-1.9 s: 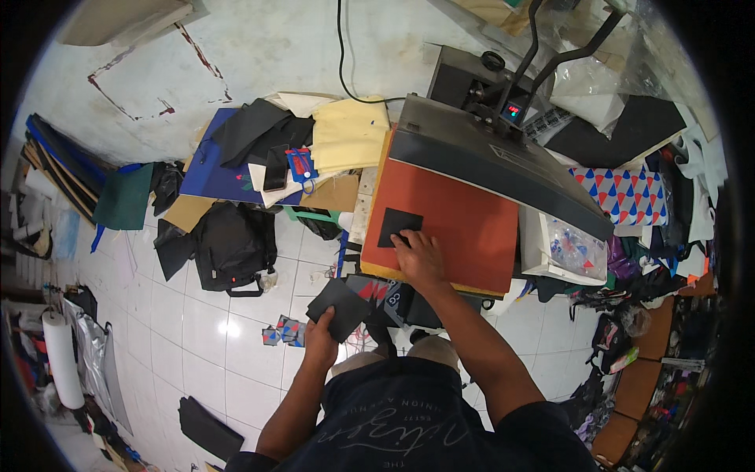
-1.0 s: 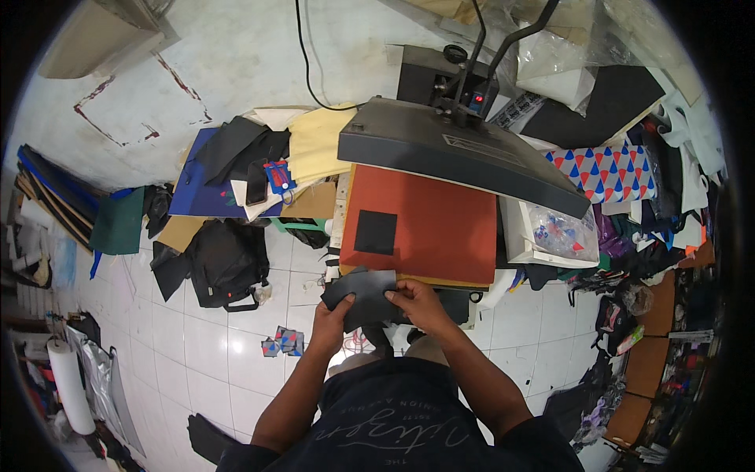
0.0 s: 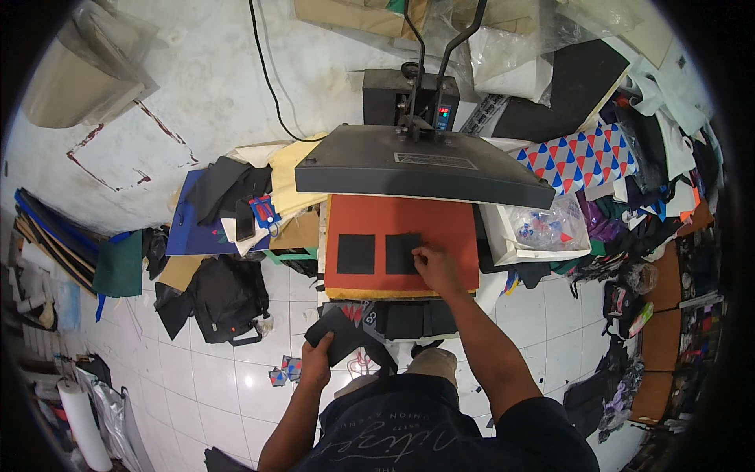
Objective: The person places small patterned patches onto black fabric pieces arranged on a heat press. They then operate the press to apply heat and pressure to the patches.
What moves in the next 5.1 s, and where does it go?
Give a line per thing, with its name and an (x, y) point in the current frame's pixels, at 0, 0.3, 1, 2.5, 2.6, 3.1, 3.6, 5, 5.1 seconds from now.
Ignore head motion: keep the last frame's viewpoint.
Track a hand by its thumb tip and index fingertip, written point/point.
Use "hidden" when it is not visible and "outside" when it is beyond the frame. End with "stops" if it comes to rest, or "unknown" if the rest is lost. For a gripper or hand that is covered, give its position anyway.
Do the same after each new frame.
stack of black fabric squares: (336, 334) (335, 332) (338, 334) (379, 339) (380, 341) (384, 331) (385, 329) hidden hidden
left hand: (331, 334)/(331, 327) (330, 333)/(331, 326) (337, 334)/(336, 327) (378, 340)/(373, 333) (382, 341)/(375, 334) (382, 333)/(379, 326) (384, 328)/(379, 321) (311, 359)/(309, 353) (310, 356)/(307, 351)
right hand: (420, 259)/(418, 253) (420, 261)/(418, 254) (418, 256)/(422, 245) (459, 264)/(460, 248) (459, 263)/(464, 247) (455, 260)/(465, 240) (457, 259)/(471, 242) (379, 200)/(388, 192) (373, 200)/(381, 188)

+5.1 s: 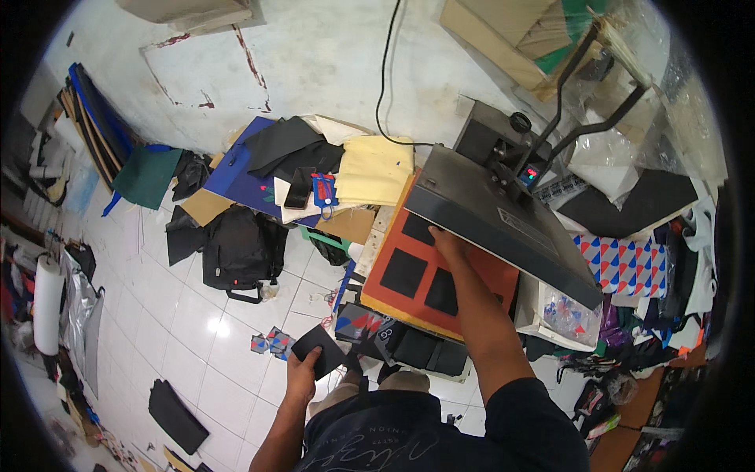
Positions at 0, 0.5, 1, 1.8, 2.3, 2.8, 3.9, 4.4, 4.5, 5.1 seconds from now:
black fabric square: (319, 352) (373, 338) (470, 247) (454, 252) hidden hidden (469, 255) stops
black fabric square: hidden hidden hidden hidden hidden hidden (408, 351) (415, 345) (415, 345) (498, 270)
left hand: (319, 350)/(317, 342) (369, 336)/(371, 328) (341, 367)/(340, 363) (313, 412)/(309, 410) (308, 398)/(305, 396) (302, 397)/(302, 399) (312, 419)/(307, 418) (316, 403)/(313, 401) stops
right hand: (433, 224)/(445, 217) (385, 342)/(391, 339) (482, 248)/(484, 248) (467, 240)/(474, 234) (464, 240)/(472, 235) (468, 243)/(475, 240) (409, 368)/(411, 353) (415, 365)/(416, 360) (416, 365)/(417, 360) (511, 265)/(517, 259)

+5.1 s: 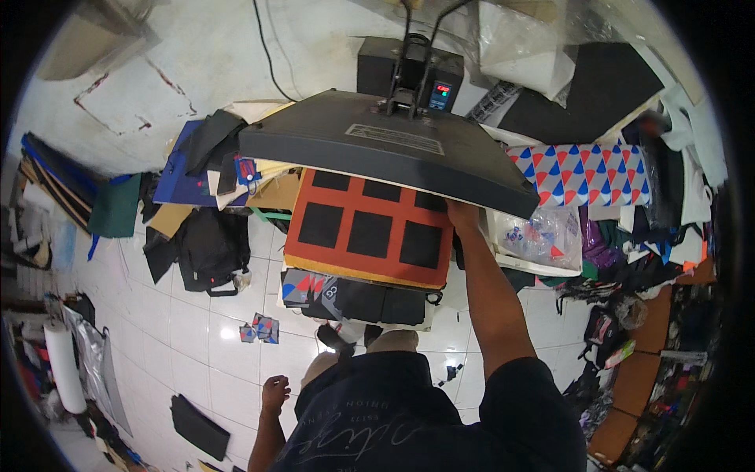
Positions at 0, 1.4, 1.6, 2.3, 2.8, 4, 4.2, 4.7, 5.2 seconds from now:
small blue patterned patch: hidden hidden hidden hidden hidden hidden hidden (307, 286) (275, 294)
bunch of small patterned patches: hidden hidden hidden hidden (502, 236) (387, 275) (339, 298) (297, 304) (275, 304)
left hand: (285, 380)/(284, 379) (278, 370)/(277, 370) (274, 372)/(273, 371) (273, 362)/(271, 361) (272, 367)/(269, 366) (343, 279)/(366, 283) (328, 275)/(355, 276) (294, 285)/(310, 282) (275, 290)/(282, 287)
right hand: (444, 194)/(451, 186) (455, 197)/(460, 193) (523, 212)/(522, 213) (503, 238)/(503, 233) (496, 243)/(500, 236) (396, 282)/(398, 276) (355, 304)/(347, 291) (316, 292)/(315, 280) (286, 303)/(275, 281)

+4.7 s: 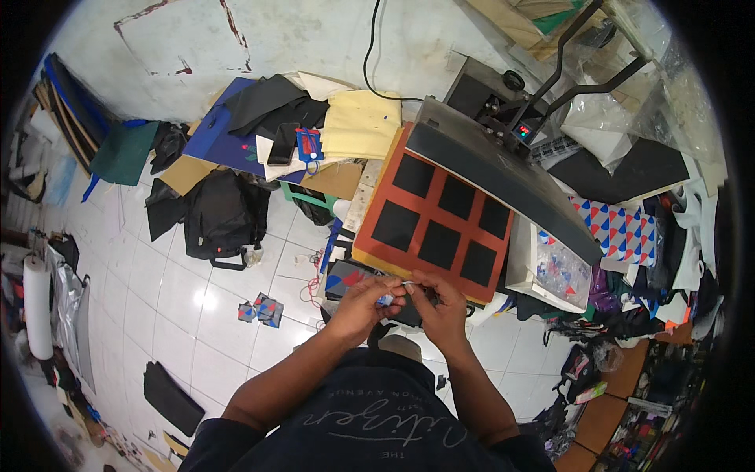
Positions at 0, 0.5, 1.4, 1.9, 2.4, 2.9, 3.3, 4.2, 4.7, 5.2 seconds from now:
small blue patterned patch: (408, 286) (366, 288) (370, 288) (403, 239) stops
bunch of small patterned patches: (385, 301) (357, 297) (361, 301) (341, 310) (336, 312) (335, 314) (335, 315) (334, 317) (363, 298) (389, 305)
left hand: (388, 281)/(401, 281) (362, 282)/(367, 280) (362, 293)/(365, 289) (343, 297)/(345, 296) (338, 300)/(340, 300) (336, 302)/(338, 300) (335, 304)/(338, 304) (334, 305)/(337, 303) (361, 291)/(367, 282) (389, 295)/(394, 288)
right hand: (413, 292)/(413, 281) (374, 299)/(373, 275) (377, 298)/(381, 296) (410, 239)/(412, 241) (408, 241)/(412, 241) (407, 241)/(413, 240) (407, 241)/(413, 240) (422, 233)/(426, 232) (394, 296)/(395, 290) (407, 301)/(408, 292)

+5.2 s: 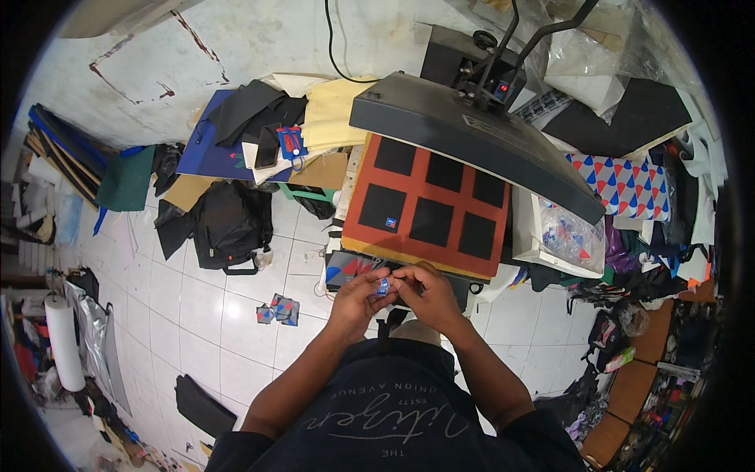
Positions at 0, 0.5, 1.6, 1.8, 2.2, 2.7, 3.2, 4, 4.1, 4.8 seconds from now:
small blue patterned patch: (385, 283) (413, 289) (428, 289) (439, 265) (438, 236) stops
bunch of small patterned patches: (381, 290) (406, 296) (419, 304) (416, 307) (396, 318) (396, 321) (393, 322) (393, 322) (393, 322) (427, 295)
left hand: (380, 280)/(385, 272) (404, 289)/(405, 281) (420, 292)/(420, 290) (415, 296)/(415, 295) (394, 307)/(395, 305) (394, 309)/(395, 307) (393, 311)/(395, 310) (392, 310)/(393, 309) (392, 310)/(393, 309) (422, 290)/(422, 282)
right hand: (397, 285)/(399, 275) (420, 288)/(419, 281) (434, 288)/(434, 285) (441, 263)/(443, 262) (439, 233)/(444, 233) (441, 234)/(446, 233) (442, 233)/(446, 232) (445, 227)/(450, 227) (449, 224)/(454, 224) (440, 292)/(437, 282)

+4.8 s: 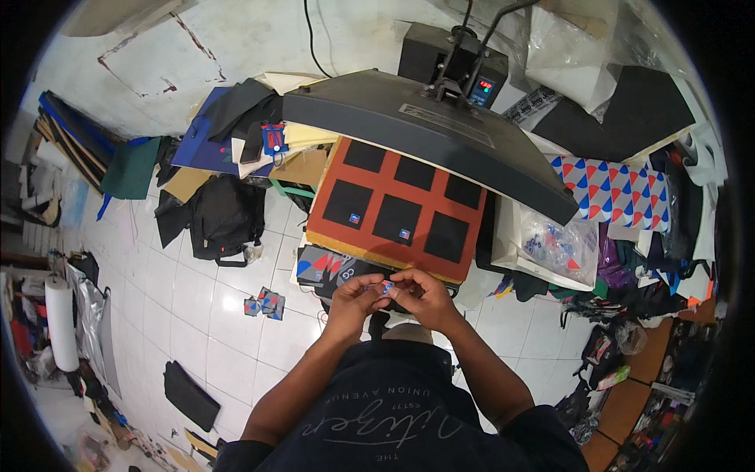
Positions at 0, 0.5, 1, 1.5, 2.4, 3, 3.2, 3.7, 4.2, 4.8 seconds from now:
small blue patterned patch: (388, 286) (400, 288) (402, 287) (401, 287) (456, 252) stops
bunch of small patterned patches: (383, 294) (390, 294) (393, 300) (392, 299) (372, 313) (368, 313) stops
left hand: (378, 288)/(380, 280) (385, 290)/(386, 283) (393, 290)/(397, 286) (392, 288)/(395, 287) (375, 301)/(376, 299) (367, 301)/(368, 300) stops
right hand: (395, 291)/(394, 281) (403, 291)/(404, 288) (408, 290)/(403, 277) (411, 289)/(411, 286) (462, 252)/(465, 252) (458, 254)/(463, 254) (460, 253)/(464, 253) stops

